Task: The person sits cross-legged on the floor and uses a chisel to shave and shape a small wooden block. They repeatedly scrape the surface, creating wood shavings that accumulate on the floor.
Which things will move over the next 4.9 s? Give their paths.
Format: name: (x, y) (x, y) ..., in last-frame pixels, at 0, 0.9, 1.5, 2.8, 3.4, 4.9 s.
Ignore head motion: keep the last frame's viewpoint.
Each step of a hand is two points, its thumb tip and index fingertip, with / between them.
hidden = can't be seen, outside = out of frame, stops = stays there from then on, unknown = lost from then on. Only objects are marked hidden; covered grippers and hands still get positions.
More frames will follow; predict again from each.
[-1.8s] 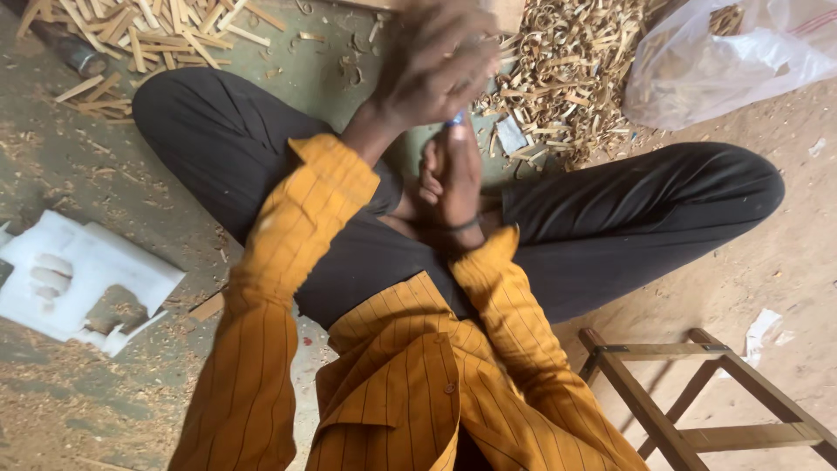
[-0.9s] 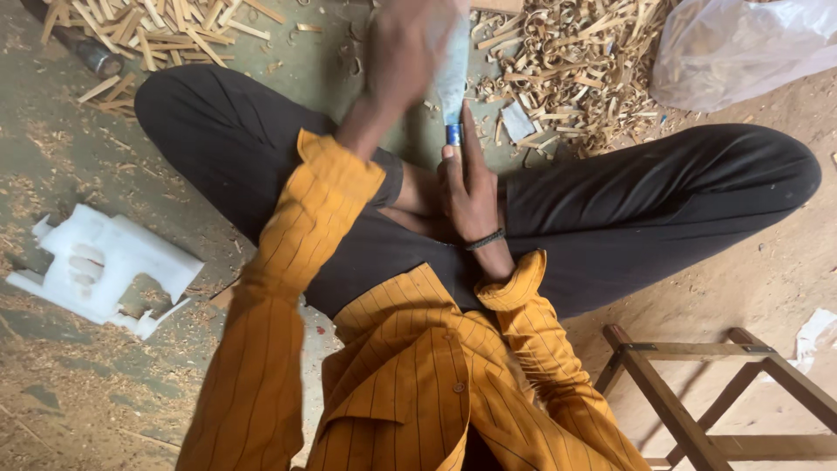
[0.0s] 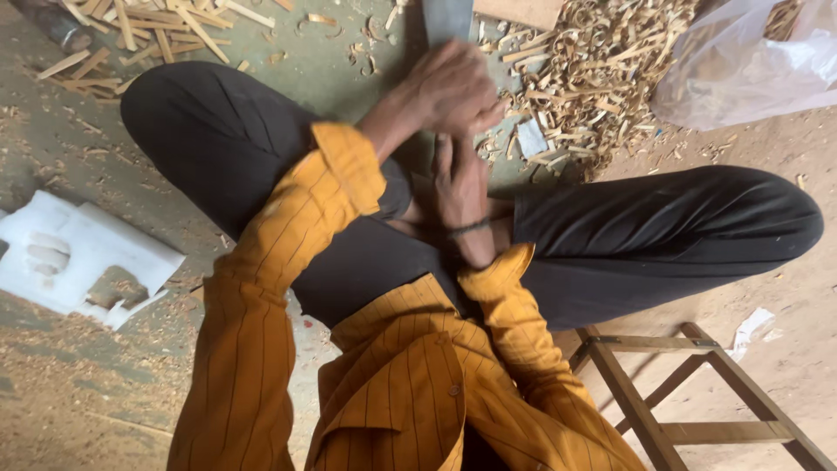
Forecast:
wide metal chisel with blue collar: (449, 37) (600, 184) (711, 283) (711, 248) (726, 258) (447, 68)
left hand: (499, 98)/(461, 106) outside outside outside outside (456, 75)/(459, 109)
right hand: (443, 132)/(445, 122) (565, 238)/(565, 206) (660, 311)/(681, 282) (663, 275)/(667, 249) (671, 280)/(681, 253) (439, 134)/(463, 95)

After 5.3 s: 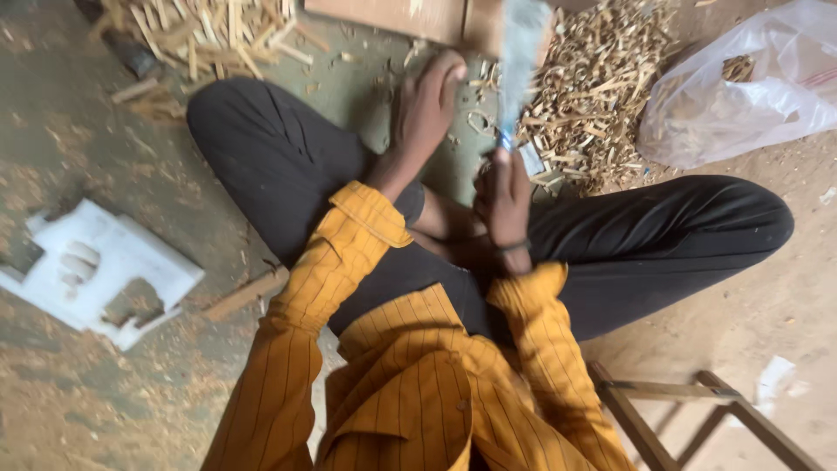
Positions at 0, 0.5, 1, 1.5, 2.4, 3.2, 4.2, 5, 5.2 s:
wide metal chisel with blue collar: (510, 107) (530, 137) (479, 134) (455, 124) (459, 126) (520, 119) (548, 141) (462, 127) (462, 126)
left hand: (459, 71)/(463, 72) (457, 22)/(454, 14) (446, 70)/(445, 85) (460, 126)/(464, 153) (462, 122)/(468, 150) (444, 61)/(438, 75) unknown
right hand: (503, 156)/(485, 159) (522, 178)/(502, 183) (477, 177)/(477, 171) (452, 172)/(469, 146) (454, 176)/(467, 154) (510, 163)/(485, 157) (535, 183)/(509, 176) (464, 173)/(470, 152) (461, 170)/(469, 148)

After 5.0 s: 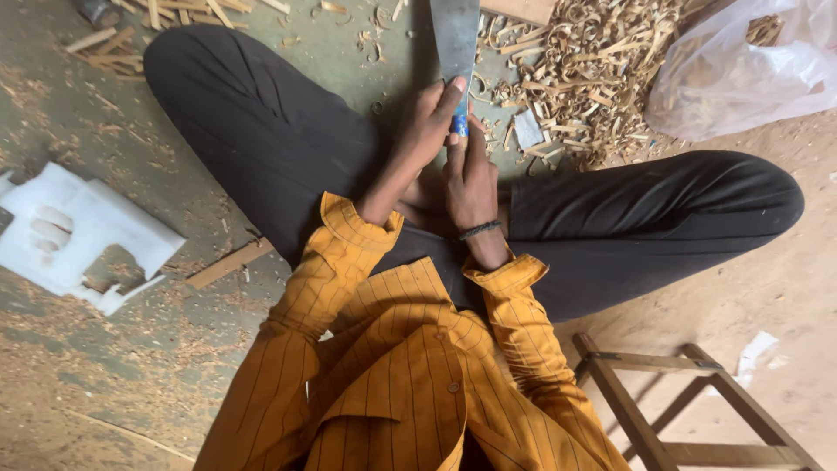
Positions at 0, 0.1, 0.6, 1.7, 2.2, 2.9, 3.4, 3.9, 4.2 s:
wide metal chisel with blue collar: (458, 85) (458, 84) (471, 38) (528, 86) (463, 72) (485, 45) (774, 59) (748, 60) (752, 56)
left hand: (460, 81)/(467, 109) (459, 80)/(467, 107) (472, 23)/(467, 55) outside (475, 79)/(479, 96) outside/(464, 27) outside outside/(460, 5) outside
right hand: (457, 138)/(466, 114) (455, 134)/(464, 110) (454, 88)/(468, 77) (514, 135)/(497, 139) (456, 130)/(468, 105) (482, 97)/(464, 86) (726, 122)/(701, 91) (730, 111)/(698, 86) (732, 98)/(701, 73)

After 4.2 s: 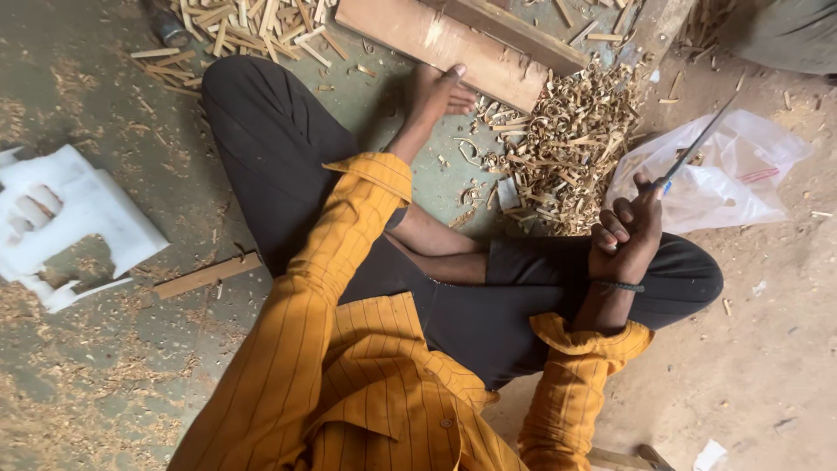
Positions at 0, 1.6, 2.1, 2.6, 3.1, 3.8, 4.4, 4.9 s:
wide metal chisel with blue collar: (677, 165) (662, 162) (656, 161) (645, 151) (485, 153) (447, 149) (445, 147) (456, 108)
small wooden stick: hidden hidden (439, 16) (487, 47) (475, 62) stops
right hand: (665, 193)/(642, 173) (649, 190)/(628, 175) (653, 182)/(631, 175) (621, 180)/(616, 168) (478, 196)/(470, 191) (439, 197)/(447, 180) (432, 193)/(447, 176) (447, 147)/(449, 139)

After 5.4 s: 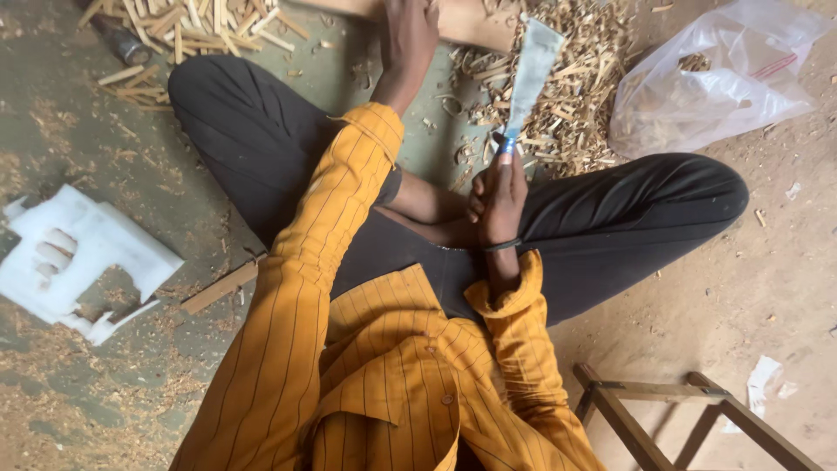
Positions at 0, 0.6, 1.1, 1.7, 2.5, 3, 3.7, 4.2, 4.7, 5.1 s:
wide metal chisel with blue collar: (518, 115) (479, 114) (430, 106) (443, 52) (700, 248) (688, 230) (701, 215) (715, 213) (718, 207) (721, 206)
left hand: (441, 1)/outside outside/(421, 11) (430, 105)/(438, 103) (452, 51)/(454, 60) outside unknown
right hand: (507, 159)/(502, 137) (473, 152)/(471, 134) (435, 160)/(446, 126) (441, 104)/(453, 77) (639, 265)/(676, 241) (640, 251)/(657, 226) (653, 240)/(671, 209) (661, 237)/(687, 207) stops

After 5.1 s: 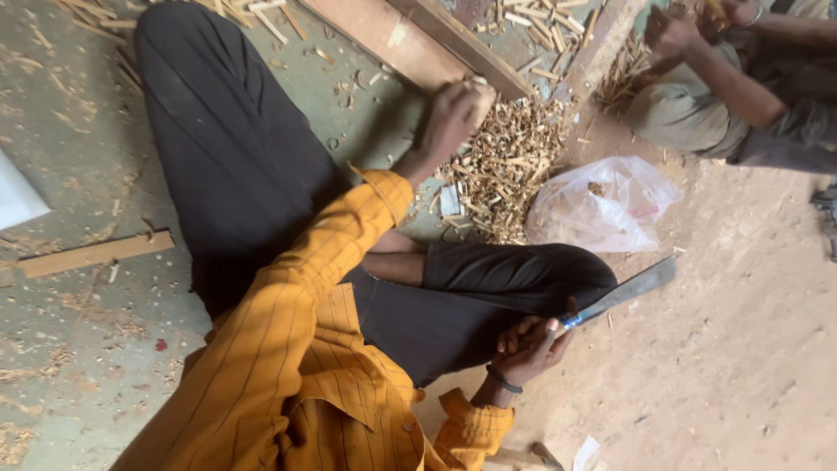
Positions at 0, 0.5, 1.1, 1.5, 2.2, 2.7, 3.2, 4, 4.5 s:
wide metal chisel with blue collar: (598, 307) (597, 312) (592, 308) (407, 162) (412, 131) (400, 152) (403, 145) (467, 186) (429, 171)
small wooden stick: (473, 86) (436, 65) (436, 65) hidden hidden hidden hidden hidden hidden
left hand: (472, 100)/(475, 89) (422, 97)/(423, 59) (396, 77)/(409, 44) (415, 169)/(419, 183) (420, 142)/(409, 154) (400, 156)/(406, 172) (410, 144)/(410, 156) unknown
right hand: (556, 321)/(575, 301) (557, 324)/(577, 306) (541, 318)/(569, 304) (398, 202)/(420, 178) (398, 174)/(419, 154) (390, 200)/(412, 167) (388, 188)/(410, 162) (454, 224)/(460, 202) (415, 205)/(442, 181)

